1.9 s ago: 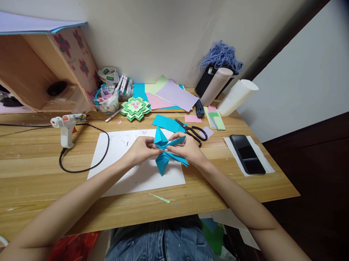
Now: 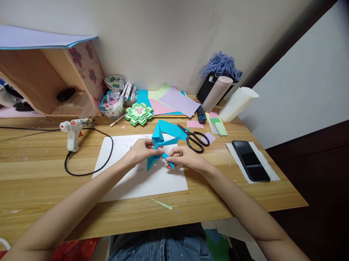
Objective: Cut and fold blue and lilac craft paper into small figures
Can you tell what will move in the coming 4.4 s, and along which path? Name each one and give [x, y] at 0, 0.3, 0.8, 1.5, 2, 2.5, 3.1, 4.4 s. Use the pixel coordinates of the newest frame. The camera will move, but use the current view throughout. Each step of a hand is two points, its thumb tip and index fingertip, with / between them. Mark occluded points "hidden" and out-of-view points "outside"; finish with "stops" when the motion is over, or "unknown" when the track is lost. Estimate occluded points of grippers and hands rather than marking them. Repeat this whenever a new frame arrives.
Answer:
blue origami figure: [159, 149] [157, 148] [144, 135] [136, 128] [143, 132] [143, 133] [136, 124] [162, 145]
black-handled scissors: [194, 138] [194, 138] [189, 135] [164, 160] [165, 160] [163, 160] [165, 158] [190, 138]
left hand: [167, 152]/[160, 151] [166, 156]/[162, 158] [155, 137]/[151, 138] [148, 128]/[145, 132] [157, 136]/[154, 140] [158, 137]/[155, 140] [151, 128]/[149, 130] [154, 131]/[163, 136]
right hand: [167, 157]/[168, 160] [165, 157]/[166, 160] [194, 143]/[197, 137] [170, 158]/[160, 169] [167, 160]/[162, 167] [165, 165]/[164, 168] [173, 163]/[163, 167] [176, 140]/[183, 139]

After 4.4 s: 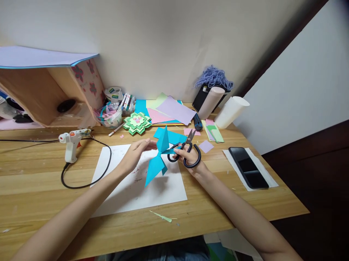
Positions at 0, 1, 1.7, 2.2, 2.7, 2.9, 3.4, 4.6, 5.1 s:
blue origami figure: [160, 154] [134, 143] [143, 149] [142, 150] [142, 150] [142, 150] [142, 150] [149, 157] [148, 157]
black-handled scissors: [186, 148] [172, 167] [168, 170] [167, 170] [166, 169] [166, 169] [167, 169] [188, 149] [196, 138]
small blue paper offcut: hidden hidden hidden hidden hidden hidden hidden [175, 152] [190, 143]
left hand: [152, 141]/[161, 146] [144, 139]/[143, 143] [153, 149]/[150, 153] [152, 149]/[151, 152] [153, 148]/[151, 151] [153, 148]/[151, 151] [153, 148]/[151, 151] [160, 156]/[158, 159] [158, 150]/[156, 154]
right hand: [174, 149]/[181, 147] [175, 164]/[164, 174] [169, 170]/[161, 179] [164, 175]/[165, 178] [163, 176]/[167, 176] [163, 176]/[167, 176] [161, 177]/[167, 176] [170, 152]/[182, 151] [186, 140]/[193, 141]

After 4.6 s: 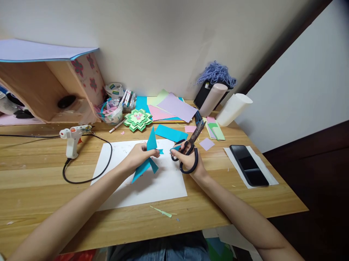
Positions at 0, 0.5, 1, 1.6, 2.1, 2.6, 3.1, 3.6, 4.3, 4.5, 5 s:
blue origami figure: [149, 154] [149, 154] [153, 152] [152, 152] [151, 152] [152, 148] [148, 153] [131, 142] [139, 148] stops
black-handled scissors: [189, 146] [197, 135] [181, 154] [180, 152] [183, 150] [187, 150] [176, 174] [172, 159] [167, 166] stops
small blue paper offcut: [176, 149] [191, 140] stops
left hand: [160, 152]/[159, 156] [159, 147]/[157, 151] [161, 147]/[161, 148] [164, 158]/[160, 160] [163, 154]/[160, 158] [164, 153]/[162, 148] [168, 154]/[168, 159] [148, 138]/[148, 140] [156, 144]/[153, 143] stops
right hand: [171, 149]/[183, 148] [187, 137]/[194, 138] [166, 160]/[174, 158] [167, 159]/[175, 156] [171, 150]/[175, 154] [173, 154]/[181, 153] [172, 168]/[174, 171] [172, 155]/[160, 165] [163, 167]/[162, 176] [164, 170]/[163, 175] [160, 170]/[163, 173]

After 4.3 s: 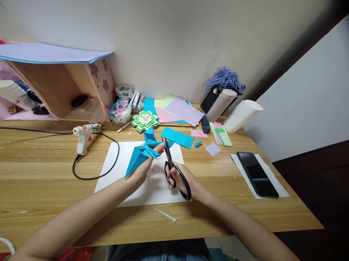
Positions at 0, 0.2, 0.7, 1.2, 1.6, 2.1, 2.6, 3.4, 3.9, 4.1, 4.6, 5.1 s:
blue origami figure: [147, 148] [147, 149] [147, 148] [147, 151] [166, 179] [169, 143] [158, 151] [149, 141] [148, 141] [148, 142] [149, 142] [142, 137]
black-handled scissors: [173, 168] [173, 167] [173, 167] [184, 156] [193, 151] [198, 149] [191, 153] [177, 163] [175, 164] [175, 164] [174, 165] [188, 155]
left hand: [163, 145]/[161, 145] [164, 145]/[160, 145] [164, 145]/[162, 144] [160, 146]/[157, 144] [164, 163]/[172, 160] [166, 147]/[163, 159] [171, 153]/[169, 158] [164, 139]/[158, 143] [164, 141]/[161, 145] [163, 141]/[161, 146] [164, 141]/[160, 145] [155, 137]/[153, 139]
right hand: [171, 169]/[168, 178] [172, 172]/[169, 177] [168, 172]/[169, 175] [184, 150]/[175, 163] [176, 160]/[183, 155] [185, 147]/[192, 148] [176, 154]/[183, 153] [177, 166]/[171, 172] [175, 170]/[173, 174] [175, 174]/[173, 172] [173, 172]/[171, 172] [202, 156]/[184, 165]

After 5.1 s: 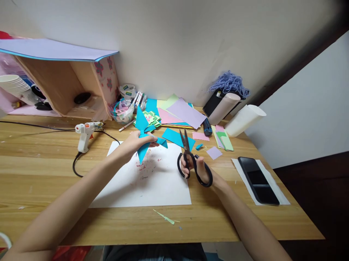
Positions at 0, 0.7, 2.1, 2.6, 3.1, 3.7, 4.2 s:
blue origami figure: [145, 138] [149, 150] [148, 154] [149, 152] [152, 141] [156, 144] [157, 144]
black-handled scissors: [189, 157] [183, 173] [182, 169] [181, 168] [185, 145] [188, 147] [190, 148]
left hand: [158, 138]/[155, 140] [156, 160]/[153, 163] [154, 164]/[152, 162] [153, 161]/[151, 159] [162, 145]/[159, 147] [169, 147]/[167, 151] [171, 148]/[167, 151]
right hand: [204, 159]/[185, 167] [190, 180]/[192, 180] [183, 184]/[190, 173] [183, 178]/[188, 174] [170, 152]/[177, 153] [171, 151]/[181, 152] [173, 151]/[183, 155]

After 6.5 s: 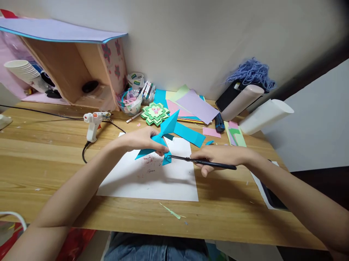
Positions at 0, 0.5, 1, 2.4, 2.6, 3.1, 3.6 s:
blue origami figure: [160, 139] [159, 141] [158, 140] [156, 134] [153, 139] [155, 139] [168, 135]
black-handled scissors: [199, 161] [196, 161] [193, 161] [196, 154] [192, 153] [196, 153] [196, 153]
kite-shaped blue paper offcut: hidden hidden hidden [161, 179] [161, 179] [163, 179] [208, 141]
left hand: [169, 153]/[164, 153] [167, 154]/[163, 155] [166, 154]/[162, 154] [168, 138]/[164, 141] [166, 140]/[162, 145] [166, 140]/[162, 144] [177, 136]/[174, 142]
right hand: [199, 176]/[204, 168] [194, 174]/[205, 168] [191, 175]/[202, 170] [197, 157]/[200, 157] [194, 153]/[197, 152] [161, 183]/[163, 178] [207, 142]/[209, 143]

